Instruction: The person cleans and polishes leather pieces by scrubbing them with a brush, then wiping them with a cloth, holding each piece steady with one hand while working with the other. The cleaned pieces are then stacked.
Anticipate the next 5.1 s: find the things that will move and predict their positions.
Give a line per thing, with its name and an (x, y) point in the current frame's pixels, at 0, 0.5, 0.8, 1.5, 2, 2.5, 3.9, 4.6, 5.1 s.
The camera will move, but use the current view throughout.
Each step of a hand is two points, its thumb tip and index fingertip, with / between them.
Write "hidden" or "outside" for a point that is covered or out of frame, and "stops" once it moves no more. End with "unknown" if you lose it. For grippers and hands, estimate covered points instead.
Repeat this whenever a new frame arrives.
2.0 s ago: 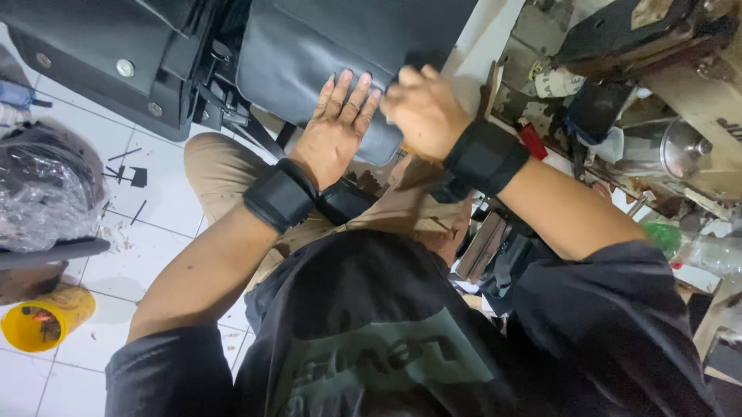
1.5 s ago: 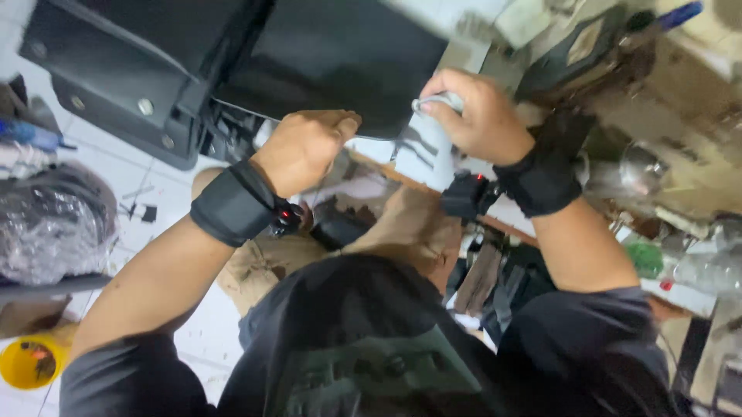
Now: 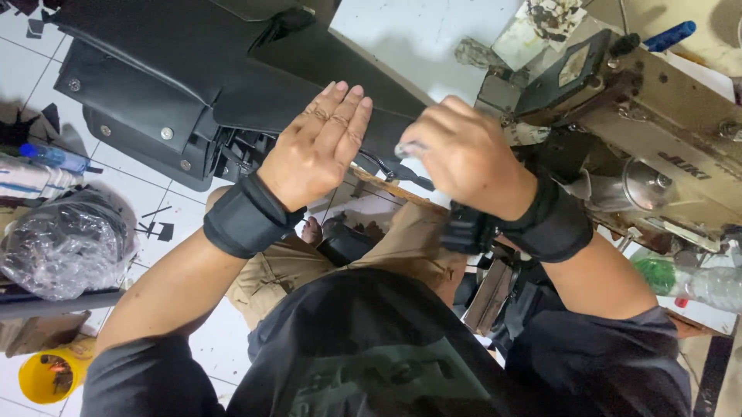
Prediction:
black leather pouch with snap flap: (319, 98) (321, 89) (323, 86) (320, 82) (309, 93) (327, 91) (348, 99) (343, 115) (343, 124)
white wiping cloth: (408, 151) (420, 149) (405, 141) (370, 137) (383, 152) (402, 152) (446, 89) (423, 61) (432, 88)
left hand: (345, 138)/(366, 99) (334, 135)/(351, 92) (331, 130)/(349, 91) (338, 132)/(357, 91) (351, 139)/(366, 99) (349, 142)/(369, 98) (364, 57)/(360, 42) (379, 38)/(380, 23) (387, 35)/(389, 22)
right hand: (398, 153)/(405, 153) (415, 147)/(417, 142) (412, 144)/(408, 145) (383, 145)/(381, 140) (396, 159)/(392, 152) (412, 156)/(402, 148) (450, 96)/(450, 87) (429, 63)/(428, 57) (436, 91)/(434, 85)

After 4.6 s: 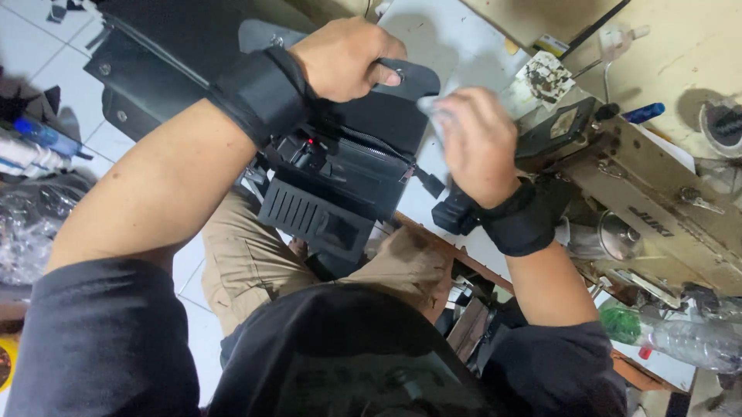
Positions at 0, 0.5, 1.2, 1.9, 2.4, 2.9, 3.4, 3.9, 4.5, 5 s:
black leather pouch with snap flap: (348, 145) (346, 153) (372, 154) (332, 147) (331, 147) (326, 144) stops
white wiping cloth: (434, 111) (438, 137) (444, 161) (386, 155) (391, 163) (385, 158) (366, 146) (384, 166) stops
left hand: (395, 83)/(398, 70) (402, 81)/(405, 70) (437, 82)/(464, 58) (260, 218)/(267, 167) (265, 215)/(263, 154) (265, 216)/(262, 157) (267, 220)/(265, 159) (266, 219)/(266, 160) (266, 223)/(265, 164) (265, 219)/(261, 160)
right hand: (439, 114)/(439, 109) (441, 140)/(440, 134) (449, 160)/(448, 156) (382, 147)/(381, 139) (390, 150)/(392, 147) (382, 143)/(384, 143) (369, 138)/(372, 137) (378, 145)/(381, 144) (375, 142)/(375, 142) (371, 140)/(375, 138)

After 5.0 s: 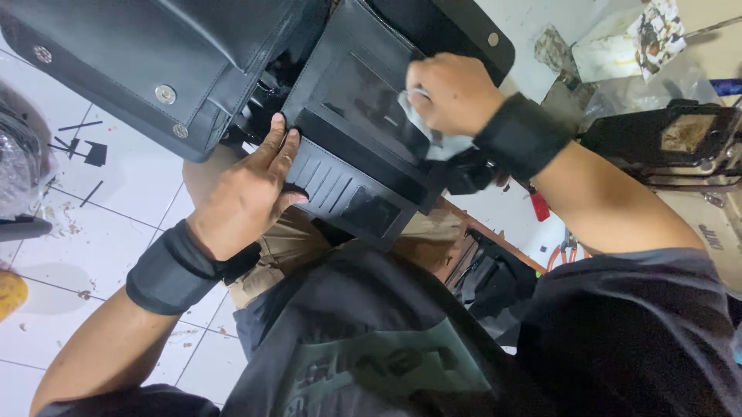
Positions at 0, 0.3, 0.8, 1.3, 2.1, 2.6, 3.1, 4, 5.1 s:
black leather pouch with snap flap: (369, 107) (365, 107) (382, 119) (394, 126) (441, 69) (428, 65) (428, 70) (429, 65) (453, 44)
white wiping cloth: (422, 123) (400, 100) (456, 158) (466, 171) (562, 208) (440, 133) (452, 152) (448, 133) (485, 172)
left hand: (301, 200)/(294, 131) (301, 202)/(292, 133) (300, 195)/(293, 129) (313, 188)/(311, 129) (385, 33)/outside (409, 92)/(424, 10) (415, 95)/(426, 12) (418, 97)/(430, 10) (429, 103)/(446, 34)
right hand: (414, 95)/(417, 91) (402, 91)/(406, 87) (452, 140)/(455, 132) (469, 166)/(473, 162) (561, 197)/(570, 185) (445, 153)/(441, 131) (461, 158)/(449, 138) (450, 160)/(445, 134) (487, 170)/(497, 170)

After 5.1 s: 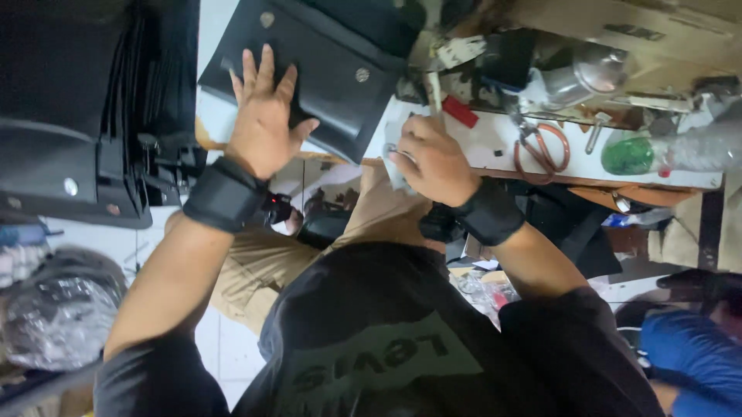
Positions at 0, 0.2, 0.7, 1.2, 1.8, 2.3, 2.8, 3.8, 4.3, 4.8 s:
black leather pouch with snap flap: (313, 67) (324, 46) (413, 47) (413, 47) (413, 47) (413, 47) (413, 47) (413, 47) (413, 47) (368, 74)
white wiping cloth: (395, 160) (472, 168) outside outside outside (704, 223) outside outside (666, 169) (419, 147)
clear plastic bottle with blue cap: (678, 151) (678, 151) (678, 151) (675, 159) (694, 178) (717, 79) (684, 141) (644, 151) (739, 164) (739, 164)
left hand: (316, 127)/(294, 65) (358, 128)/(361, 78) (627, 171)/(679, 121) (701, 192)/outside outside outside outside (693, 184)/(724, 120) (553, 116)/(578, 81) (347, 125)/(334, 72)
right hand: (397, 157)/(405, 153) (465, 153)/(486, 152) outside outside outside (715, 214)/(725, 208) outside outside (675, 158)/(686, 148) (430, 140)/(410, 122)

